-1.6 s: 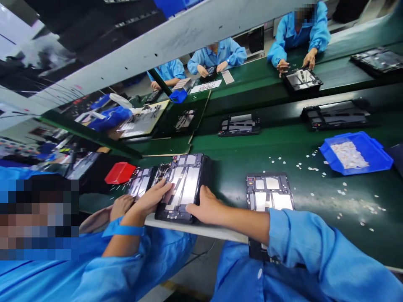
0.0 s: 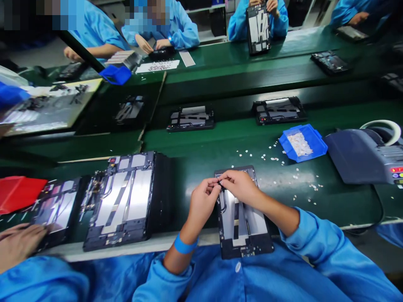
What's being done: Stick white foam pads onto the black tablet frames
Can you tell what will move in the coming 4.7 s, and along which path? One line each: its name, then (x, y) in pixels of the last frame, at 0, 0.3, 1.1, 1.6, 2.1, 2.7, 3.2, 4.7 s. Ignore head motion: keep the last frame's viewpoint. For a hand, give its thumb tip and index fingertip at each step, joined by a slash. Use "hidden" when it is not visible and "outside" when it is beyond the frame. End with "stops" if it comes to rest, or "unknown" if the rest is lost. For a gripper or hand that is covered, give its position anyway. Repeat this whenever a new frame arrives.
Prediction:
left hand: (218, 185)/(218, 181) (219, 185)/(220, 186) (219, 186)/(221, 185) (218, 188)/(222, 187) (219, 184)/(217, 185) (217, 189)/(219, 189) (216, 187)/(215, 188) (214, 190)/(221, 180)
right hand: (223, 181)/(218, 181) (222, 182)/(220, 183) (224, 182)/(224, 184) (228, 182)/(223, 186) (290, 156)/(287, 155) (224, 184)/(223, 187) (303, 149)/(303, 154) (229, 176)/(226, 175)

